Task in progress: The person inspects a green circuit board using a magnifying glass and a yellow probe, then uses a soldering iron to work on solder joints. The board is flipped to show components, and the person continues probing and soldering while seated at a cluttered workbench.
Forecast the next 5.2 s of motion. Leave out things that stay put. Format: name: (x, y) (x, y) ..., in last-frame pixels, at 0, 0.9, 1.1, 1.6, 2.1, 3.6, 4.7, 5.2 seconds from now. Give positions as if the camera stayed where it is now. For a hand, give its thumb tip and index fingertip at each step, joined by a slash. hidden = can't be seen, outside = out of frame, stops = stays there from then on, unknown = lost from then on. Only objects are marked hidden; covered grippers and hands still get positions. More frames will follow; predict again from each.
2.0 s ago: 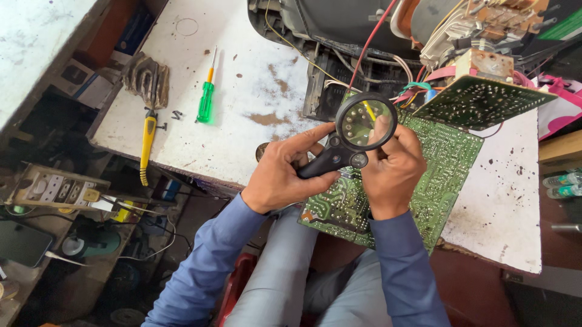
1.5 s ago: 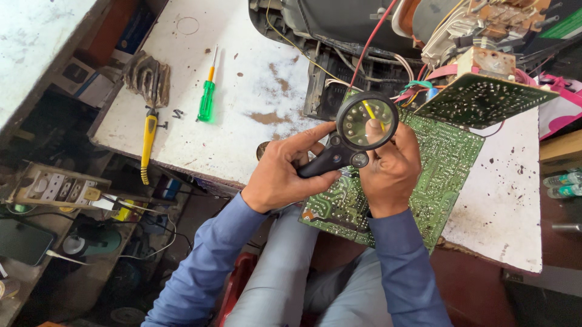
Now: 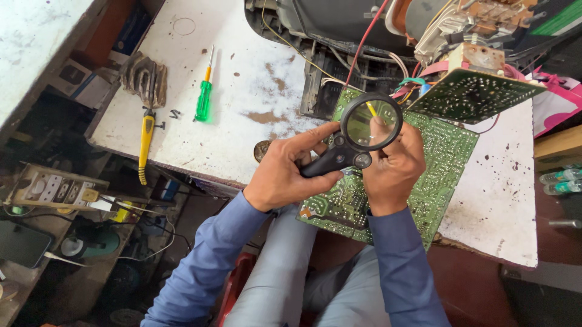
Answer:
black magnifying glass: (353, 142) (385, 152) (386, 152) (387, 153) (392, 155) (393, 156) (383, 159) (379, 163)
small yellow screwdriver probe: (378, 121) (445, 189) (464, 197) (477, 200) (465, 193) (456, 189) (455, 192) (453, 193)
left hand: (333, 179)/(337, 122) (361, 185)/(369, 129) (361, 185)/(370, 130) (363, 185)/(372, 131) (366, 187)/(377, 132) (368, 189)/(377, 135) (359, 190)/(368, 138) (355, 197)/(363, 144)
right hand: (373, 124)/(375, 120) (441, 190)/(452, 182) (460, 198)/(474, 190) (474, 205)/(477, 195) (463, 198)/(469, 187) (455, 194)/(462, 184) stops

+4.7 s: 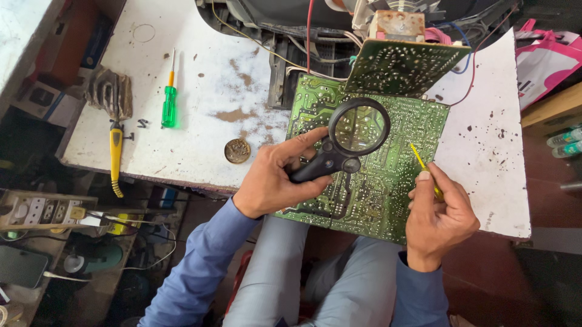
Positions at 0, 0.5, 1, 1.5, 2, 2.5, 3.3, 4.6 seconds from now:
black magnifying glass: (342, 146) (340, 151) (333, 157) (333, 161) (330, 163) (327, 163) (335, 165) (328, 164)
small yellow screwdriver probe: (426, 169) (424, 171) (422, 173) (421, 173) (413, 172) (381, 166) (383, 165) (367, 153)
left hand: (323, 181)/(325, 126) (320, 187)/(321, 133) (316, 194)/(316, 138) (315, 196)/(314, 143) (312, 198)/(313, 145) (309, 199)/(309, 146) (318, 200)/(320, 145) (311, 200)/(311, 146)
right hand: (426, 174)/(431, 162) (424, 176)/(429, 164) (421, 177)/(427, 166) (422, 178)/(427, 166) (414, 176)/(418, 165) (378, 166)/(382, 154) (381, 168)/(386, 155) (363, 154)/(368, 143)

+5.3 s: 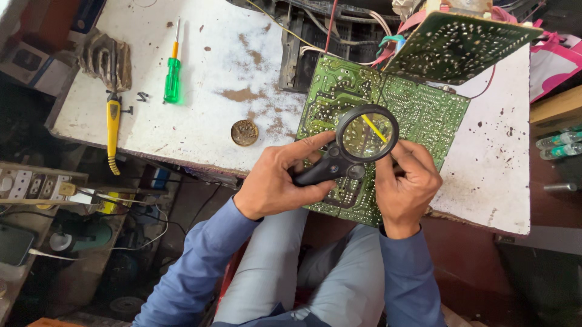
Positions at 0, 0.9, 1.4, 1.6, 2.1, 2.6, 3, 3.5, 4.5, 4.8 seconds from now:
black magnifying glass: (348, 153) (348, 153) (348, 153) (348, 153) (349, 152) (349, 152) (350, 152) (350, 152) (347, 153) (232, 131)
small yellow screwdriver probe: (387, 144) (379, 144) (376, 144) (376, 144) (376, 144) (375, 146) (379, 143) (378, 144) (389, 157) (486, 177)
left hand: (326, 189)/(332, 132) (325, 189)/(331, 130) (325, 187)/(332, 130) (325, 187)/(331, 130) (326, 187)/(331, 130) (325, 187)/(331, 130) (326, 188)/(332, 129) (326, 189)/(332, 129) (325, 189)/(329, 130) (237, 168)/(220, 125)
right hand: (381, 146)/(388, 134) (374, 147)/(380, 140) (371, 155)/(374, 148) (374, 153)/(375, 144) (372, 153)/(376, 146) (372, 155)/(377, 148) (376, 153)/(380, 146) (374, 152)/(380, 145) (391, 156)/(396, 148) (484, 193)/(495, 181)

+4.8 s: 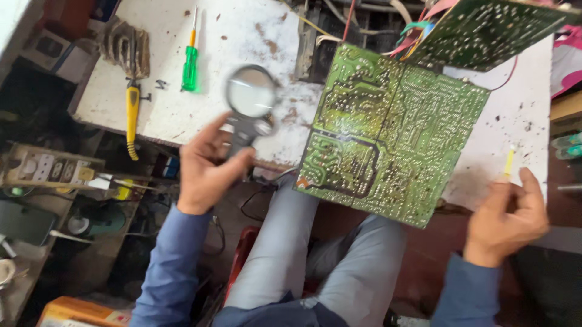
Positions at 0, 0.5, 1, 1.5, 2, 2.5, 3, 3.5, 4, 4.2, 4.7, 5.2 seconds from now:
black magnifying glass: (246, 116) (213, 113) (221, 85) (214, 82) stops
left hand: (252, 152)/(235, 109) (218, 138)/(199, 112) (228, 107)/(207, 84) (218, 117)/(214, 112) (247, 117)/(245, 113) (255, 116)/(255, 113) (252, 119)/(253, 116) (249, 117)/(249, 114) (246, 115)/(246, 114) (246, 113)/(246, 112) (250, 117)/(250, 116) (251, 119)/(250, 118)
right hand: (505, 187)/(518, 174) (512, 185)/(518, 178) (514, 188)/(514, 186) (519, 191)/(519, 189) (528, 195)/(528, 194) (553, 194)/(549, 200) (551, 187)/(550, 194) (549, 186)/(548, 194) (549, 185)/(547, 190) stops

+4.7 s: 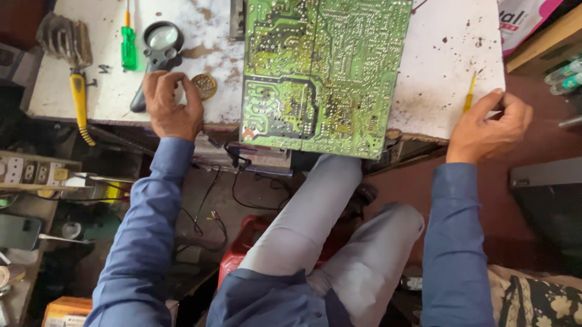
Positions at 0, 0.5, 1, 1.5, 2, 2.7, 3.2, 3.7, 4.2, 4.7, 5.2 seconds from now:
yellow soldering iron: (77, 84) (77, 84) (77, 84) (77, 84) (77, 84) (77, 84) (77, 84) (77, 84) (69, 82) (131, 196) (400, 222)
left hand: (185, 80)/(183, 78) (186, 82)/(183, 79) (191, 76)/(188, 74) (192, 77)/(190, 74) (172, 73)/(169, 68) (175, 77)/(170, 73) (172, 79)/(167, 75) (116, 90)/(106, 83) (67, 97)/(59, 102) (127, 218)/(114, 221) (288, 294)/(291, 248)
right hand: (496, 97)/(496, 100) (493, 98)/(494, 100) (496, 102)/(493, 107) (499, 107)/(494, 115) (487, 101)/(484, 103) (290, 144)/(295, 137) (291, 139)/(300, 122) (316, 152)/(317, 147) (323, 171)/(319, 170) (162, 234)/(151, 215) (353, 218)/(339, 205)

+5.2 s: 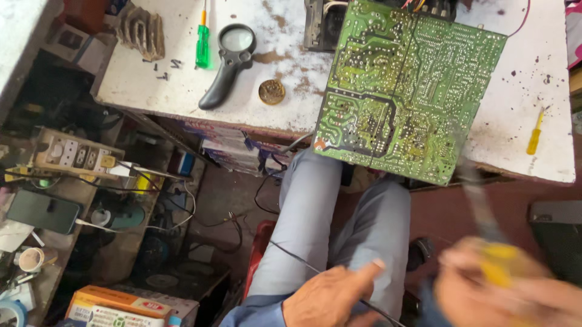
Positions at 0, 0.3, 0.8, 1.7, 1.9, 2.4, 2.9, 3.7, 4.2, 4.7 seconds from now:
yellow soldering iron: (498, 259) hidden hidden (496, 234) (499, 241) (510, 217) (568, 288) outside outside (511, 229)
left hand: (369, 314)/(379, 269) (281, 315)/(286, 299) (310, 243)/(309, 238) (331, 90)/(340, 83) (333, 81)/(345, 79) (334, 69)/(352, 71) (352, 65)/(371, 70) unknown
right hand: (448, 248)/(433, 234) (498, 256)/(475, 248) (525, 254)/(495, 260) (517, 235)/(500, 242) (515, 240)/(503, 244) (536, 231)/(524, 216) outside/(573, 289) outside outside (536, 237)/(517, 218)

